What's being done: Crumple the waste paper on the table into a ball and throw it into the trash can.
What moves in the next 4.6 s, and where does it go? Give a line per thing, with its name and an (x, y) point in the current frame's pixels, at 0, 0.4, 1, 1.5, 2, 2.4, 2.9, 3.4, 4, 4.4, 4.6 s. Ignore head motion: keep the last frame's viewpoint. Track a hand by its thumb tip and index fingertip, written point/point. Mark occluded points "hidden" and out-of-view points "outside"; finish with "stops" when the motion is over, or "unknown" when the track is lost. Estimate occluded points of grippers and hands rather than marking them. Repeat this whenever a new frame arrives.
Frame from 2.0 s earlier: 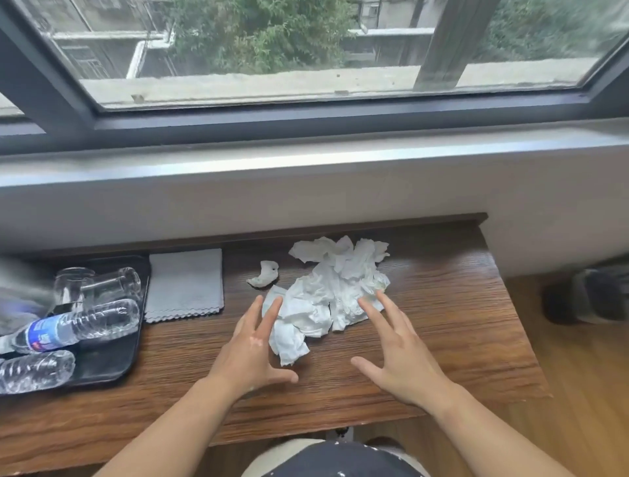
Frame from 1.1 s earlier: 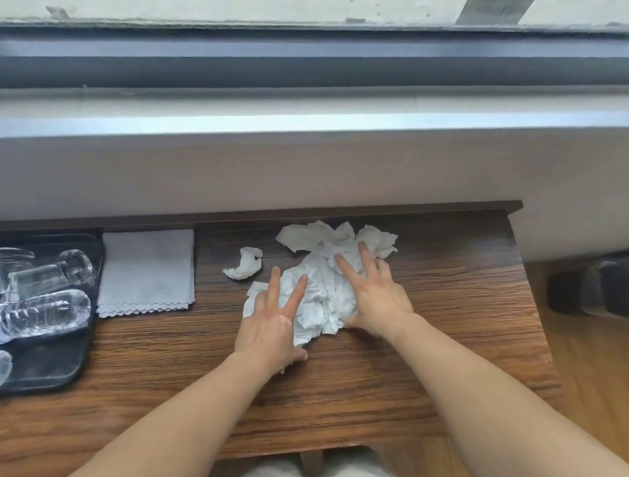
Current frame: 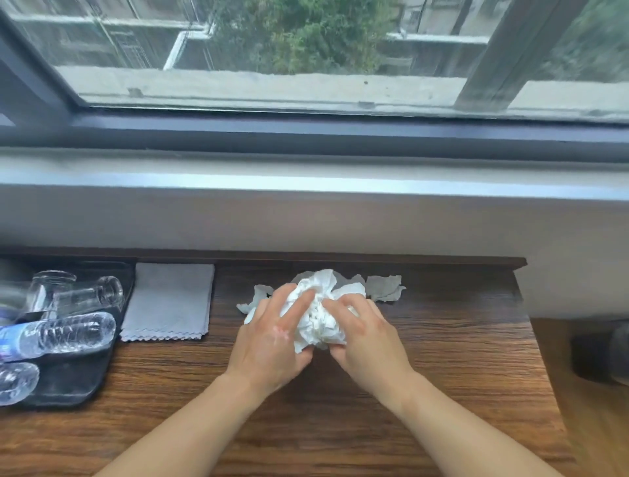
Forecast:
crumpled white waste paper: (316, 308) (303, 294) (298, 310) (327, 342) (379, 295) (378, 294) (368, 311) (379, 351) (450, 403) (498, 463) outside
left hand: (309, 356)/(309, 296) (302, 320)/(292, 268) (307, 344)/(295, 282) (335, 372)/(327, 311) (383, 325)/(372, 269) (373, 327)/(351, 259) (374, 343)/(352, 278) (384, 374)/(369, 312) (448, 437)/(444, 353) outside/(491, 389) outside/(562, 434)
right hand: (327, 342)/(323, 302) (321, 319)/(312, 280) (299, 338)/(305, 287) (326, 369)/(328, 319) (374, 326)/(382, 272) (385, 339)/(395, 266) (366, 362)/(370, 284) (365, 406)/(375, 321) (407, 461)/(439, 361) outside/(497, 410) outside/(560, 449)

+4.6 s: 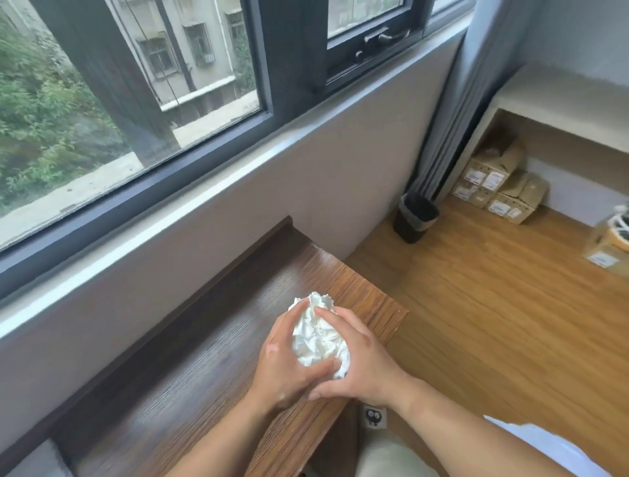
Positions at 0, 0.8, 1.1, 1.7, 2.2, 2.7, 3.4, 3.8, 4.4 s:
crumpled white waste paper: (317, 335) (549, 189) (569, 156) (543, 95) (534, 74) (521, 78) (458, 151) (438, 177) (436, 173)
left hand: (338, 363)/(310, 299) (521, 244)/(488, 200) (541, 211)/(510, 174) (526, 148)/(512, 119) (517, 122)/(502, 101) (510, 119)/(487, 106) (455, 176)/(439, 168) (434, 197)/(419, 187) (436, 192)/(420, 182)
right hand: (307, 399)/(312, 307) (492, 262)/(487, 207) (519, 224)/(513, 180) (504, 155)/(509, 127) (503, 127)/(499, 109) (503, 122)/(490, 108) (450, 176)/(444, 166) (432, 194)/(429, 189) (432, 193)/(430, 189)

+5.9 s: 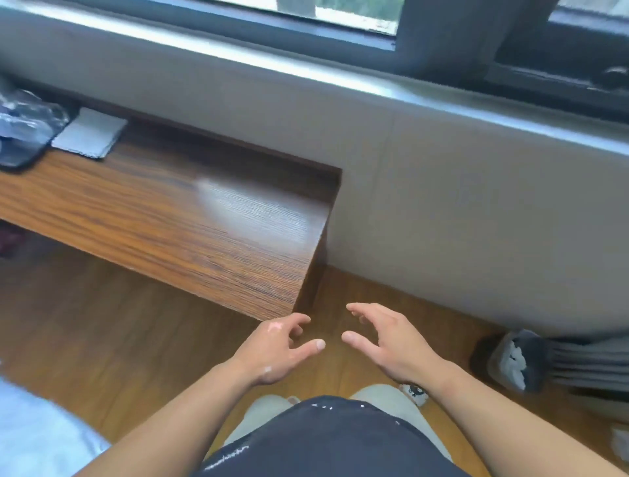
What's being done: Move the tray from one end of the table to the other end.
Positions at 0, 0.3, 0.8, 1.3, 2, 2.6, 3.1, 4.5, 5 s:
left hand: (322, 342)/(312, 318) (193, 337)/(194, 321) (72, 320)/(67, 313) (6, 273)/(8, 275) outside outside outside outside outside
right hand: (346, 332)/(345, 305) (211, 315)/(227, 291) (93, 279)/(116, 264) (8, 240)/(41, 234) outside outside outside outside/(35, 117) outside/(36, 116)

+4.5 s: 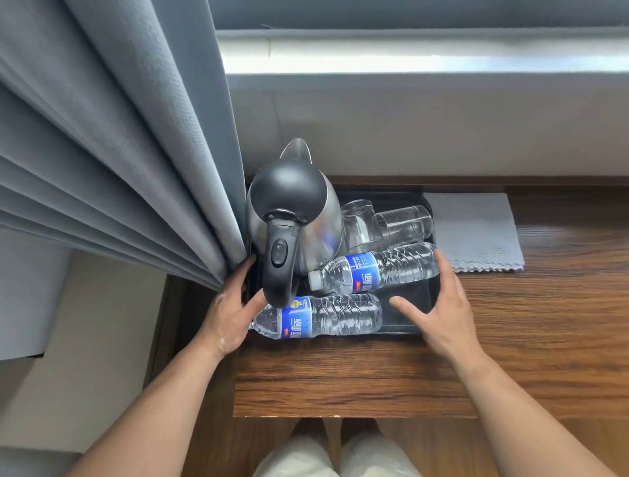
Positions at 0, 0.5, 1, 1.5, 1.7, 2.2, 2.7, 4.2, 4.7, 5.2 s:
black tray with kettle, bottles and glasses: (341, 266) (343, 267) (344, 268) (346, 271) (355, 269) (399, 288) (511, 339) outside outside outside
left hand: (273, 285)/(254, 252) (271, 282)/(255, 251) (280, 310)/(256, 247) (293, 308)/(263, 250) (298, 309)/(269, 245) (342, 337)/(313, 243) (481, 408)/(436, 260) outside outside outside
right hand: (394, 298)/(438, 248) (390, 294)/(439, 246) (390, 289)/(438, 245) (392, 295)/(444, 251) (408, 302)/(460, 254) (469, 365)/(556, 300) outside outside outside outside

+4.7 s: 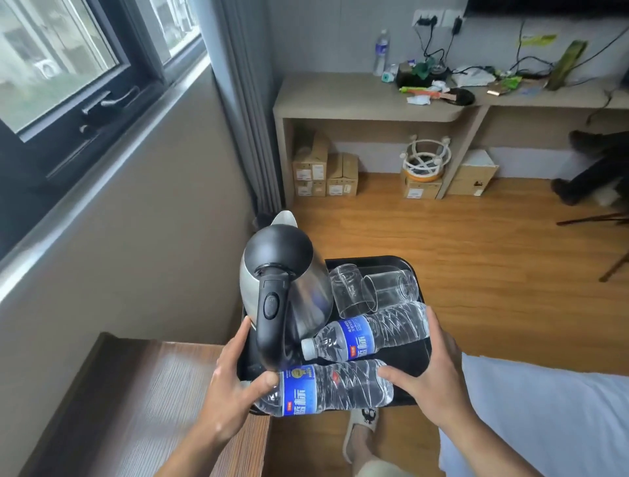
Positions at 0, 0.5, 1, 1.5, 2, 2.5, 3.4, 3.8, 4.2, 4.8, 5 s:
black tray with kettle, bottles and glasses: (334, 334) (363, 237) (364, 177) (357, 129) (360, 98) (352, 87) (341, 89) (340, 95) (341, 101) (341, 98) (336, 100)
left hand: (279, 375)/(252, 318) (338, 238)/(308, 226) (335, 168)/(315, 163) (333, 117)/(315, 117) (346, 81)/(329, 93) (335, 81)/(324, 80) (324, 75)/(313, 89) (324, 79)/(314, 92) (322, 92)/(314, 97) (324, 86)/(314, 87) (325, 76)/(311, 79)
right hand: (379, 371)/(430, 304) (404, 246)/(438, 206) (393, 171)/(426, 150) (380, 118)/(408, 106) (383, 80)/(401, 78) (371, 68)/(391, 65) (354, 73)/(374, 73) (352, 84)/(372, 80) (353, 96)/(372, 83) (354, 93)/(373, 83) (357, 80)/(376, 80)

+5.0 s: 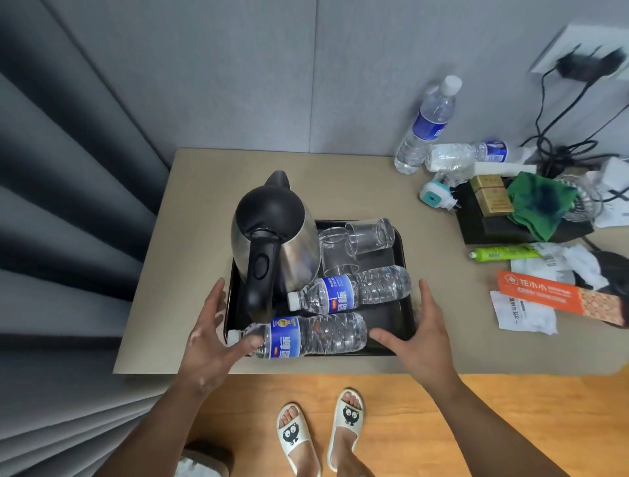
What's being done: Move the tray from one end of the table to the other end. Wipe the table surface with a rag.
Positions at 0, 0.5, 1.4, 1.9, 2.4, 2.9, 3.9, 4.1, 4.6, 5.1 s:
left hand: (264, 339)/(223, 278) outside/(179, 385) outside unknown
right hand: (371, 331)/(423, 278) (351, 462)/(370, 343) outside unknown

